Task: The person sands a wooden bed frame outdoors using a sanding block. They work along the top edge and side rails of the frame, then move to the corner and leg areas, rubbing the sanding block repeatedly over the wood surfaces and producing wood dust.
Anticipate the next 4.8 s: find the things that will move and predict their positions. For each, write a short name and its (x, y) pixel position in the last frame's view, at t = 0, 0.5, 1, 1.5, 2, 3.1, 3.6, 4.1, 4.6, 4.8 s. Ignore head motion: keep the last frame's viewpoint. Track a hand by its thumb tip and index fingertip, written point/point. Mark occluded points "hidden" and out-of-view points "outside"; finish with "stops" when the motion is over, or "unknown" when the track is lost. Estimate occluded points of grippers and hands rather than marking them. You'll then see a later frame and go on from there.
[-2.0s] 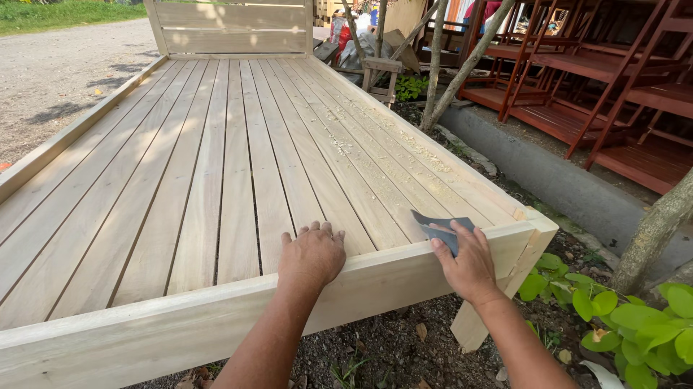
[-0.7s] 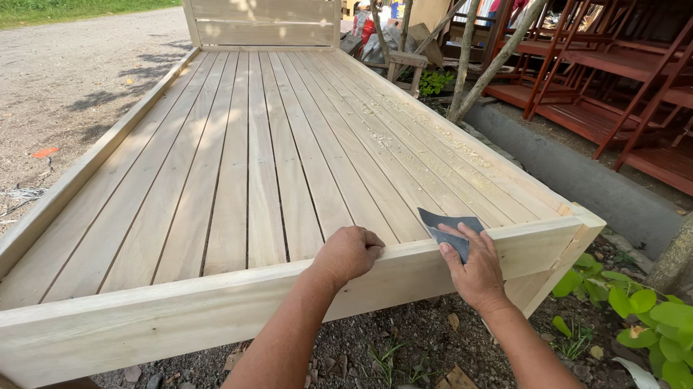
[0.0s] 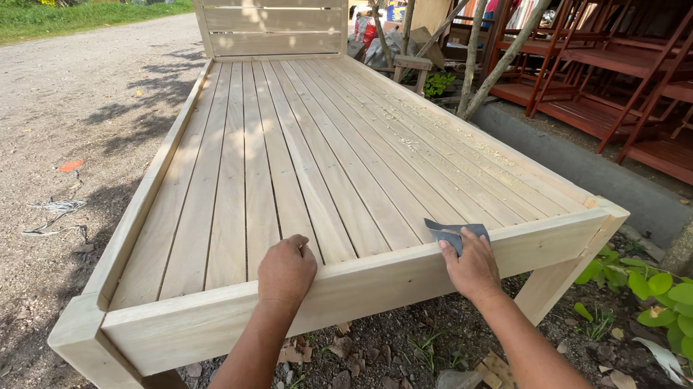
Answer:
dark gray sandpaper sheet: (456, 234) (418, 242) (337, 253) (330, 255) (417, 240) (395, 243) (334, 254) (309, 260) (361, 250) (287, 263)
left hand: (304, 249)/(305, 244) (260, 265)/(258, 259) (256, 262)/(256, 256) (258, 262)/(257, 252) (259, 260)/(258, 250) (253, 264)/(255, 253) (249, 264)/(253, 254) (268, 267)/(263, 272) (243, 252)/(243, 275) (237, 250)/(239, 270)
right hand: (444, 237)/(453, 226) (402, 254)/(408, 235) (328, 278)/(332, 256) (317, 278)/(322, 259) (396, 246)/(404, 233) (382, 255)/(389, 238) (327, 273)/(334, 256) (300, 279)/(305, 261) (340, 263)/(349, 243) (272, 302)/(270, 276)

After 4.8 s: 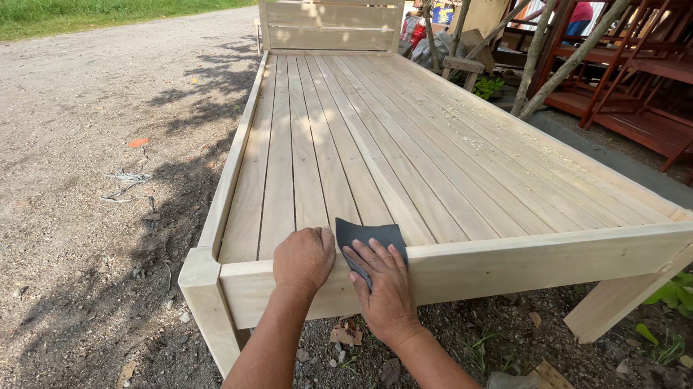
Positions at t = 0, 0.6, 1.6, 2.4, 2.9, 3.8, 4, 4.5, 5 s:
dark gray sandpaper sheet: (369, 244) (365, 244) (476, 237) (388, 238) (443, 237) (298, 240) (310, 246) (269, 251) (265, 247)
left hand: (326, 227)/(323, 247) (323, 220)/(321, 243) (258, 250)/(256, 231) (263, 244)/(251, 233) (262, 243)/(251, 233) (226, 207)/(224, 201) (224, 206)/(225, 200) (221, 206)/(225, 208) (229, 211)/(225, 207)
right hand: (355, 279)/(352, 255) (347, 272)/(346, 249) (449, 240)/(458, 226) (363, 256)/(365, 233) (414, 257)/(415, 228) (280, 286)/(266, 255) (287, 290)/(272, 251) (242, 294)/(229, 255) (234, 299)/(228, 269)

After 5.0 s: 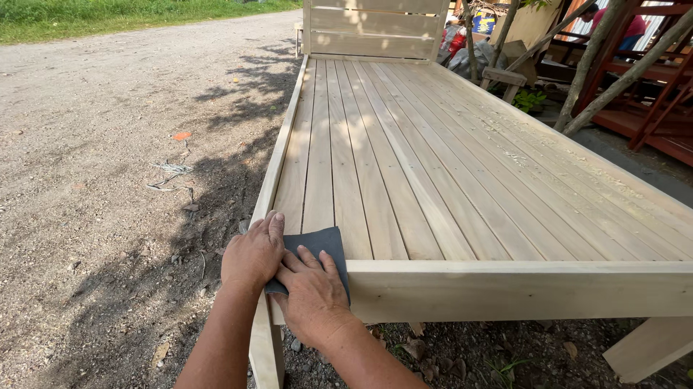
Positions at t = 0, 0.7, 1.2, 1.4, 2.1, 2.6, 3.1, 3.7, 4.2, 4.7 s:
dark gray sandpaper sheet: (311, 254) (401, 254) (421, 253) (311, 249) (467, 252) (566, 259) (646, 255) outside outside outside
left hand: (279, 216)/(272, 211) (296, 242)/(280, 221) (258, 215)/(249, 219) (255, 213)/(252, 219) (335, 239)/(317, 211) (356, 250)/(353, 224) (404, 247)/(381, 226) (505, 252)/(474, 230) (510, 253)/(480, 231) (520, 253)/(488, 228)
right hand: (280, 302)/(275, 272) (376, 277)/(374, 255) (394, 273)/(390, 250) (288, 283)/(281, 257) (447, 267)/(441, 249) (531, 257)/(526, 243) (624, 251)/(628, 244) outside outside/(691, 241) outside

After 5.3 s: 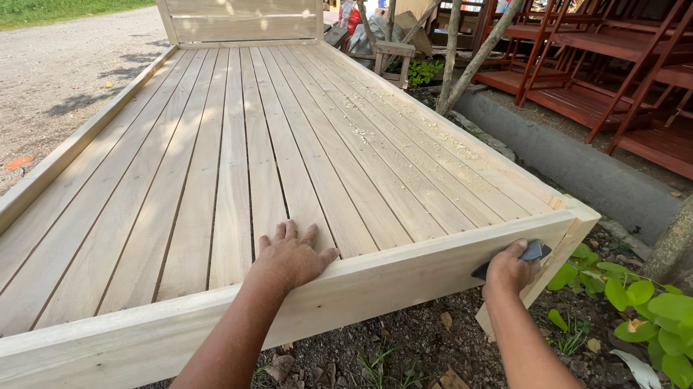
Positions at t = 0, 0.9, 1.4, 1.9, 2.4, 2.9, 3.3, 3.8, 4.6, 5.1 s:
dark gray sandpaper sheet: (520, 256) (516, 270) (529, 262) (486, 272) (486, 272) (491, 272) (472, 273) (476, 268) (532, 247) (519, 253)
left hand: (336, 249)/(312, 225) (332, 249)/(312, 224) (333, 246)/(313, 224) (348, 243)/(324, 228) (416, 278)/(396, 237) stops
right hand: (517, 244)/(531, 245) (527, 255)/(513, 256) (515, 254)/(516, 253) (482, 263)/(503, 251) (473, 269)/(497, 254) (474, 272)/(496, 259) (453, 275)/(478, 259) (460, 265)/(487, 247) (513, 244)/(533, 237) (504, 249)/(521, 243)

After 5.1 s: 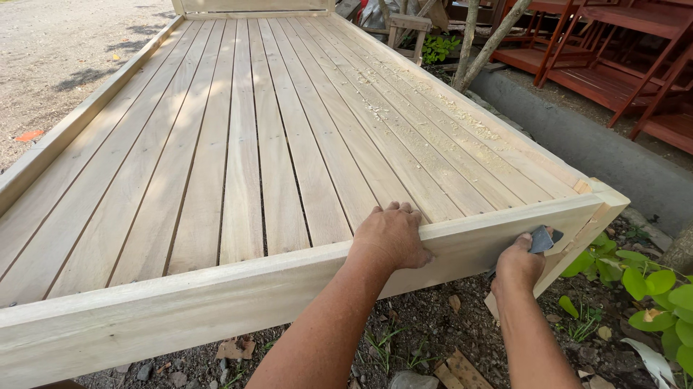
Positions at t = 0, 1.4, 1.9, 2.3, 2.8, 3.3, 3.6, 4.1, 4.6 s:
dark gray sandpaper sheet: (538, 240) (579, 210) (549, 230) (476, 257) (490, 257) (498, 265) (542, 257) (533, 254) (528, 244)
right hand: (522, 235)/(540, 229) (559, 206)/(584, 194) (542, 219)/(569, 215) (453, 259)/(478, 240) (478, 250)/(503, 238) (486, 257)/(506, 250) (535, 249)/(526, 248) (522, 248)/(533, 244) (516, 237)/(536, 228)

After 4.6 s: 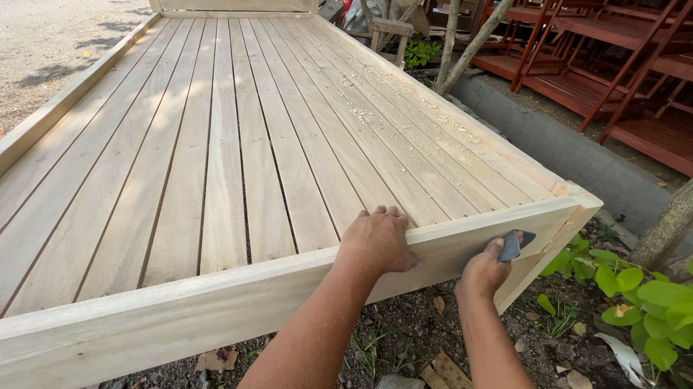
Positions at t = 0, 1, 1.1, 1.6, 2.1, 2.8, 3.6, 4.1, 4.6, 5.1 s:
dark gray sandpaper sheet: (510, 245) (544, 215) (506, 224) (499, 223) (500, 227) (384, 238) (440, 235) (430, 239) (388, 241) (296, 254)
left hand: (414, 267)/(400, 223) (403, 260)/(400, 223) (406, 263)/(397, 227) (404, 263)/(397, 228) (340, 288)/(345, 220) (302, 298)/(318, 234) (260, 309)/(277, 235) (263, 306)/(278, 243) (256, 285)/(246, 250) (174, 236)/(177, 251)
right hand: (498, 239)/(517, 230) (522, 211)/(546, 195) (478, 226)/(503, 202) (461, 228)/(478, 201) (466, 225)/(485, 199) (347, 267)/(358, 233) (405, 236)/(419, 208) (395, 243)/(404, 216) (357, 256)/(366, 224) (260, 295)/(261, 256)

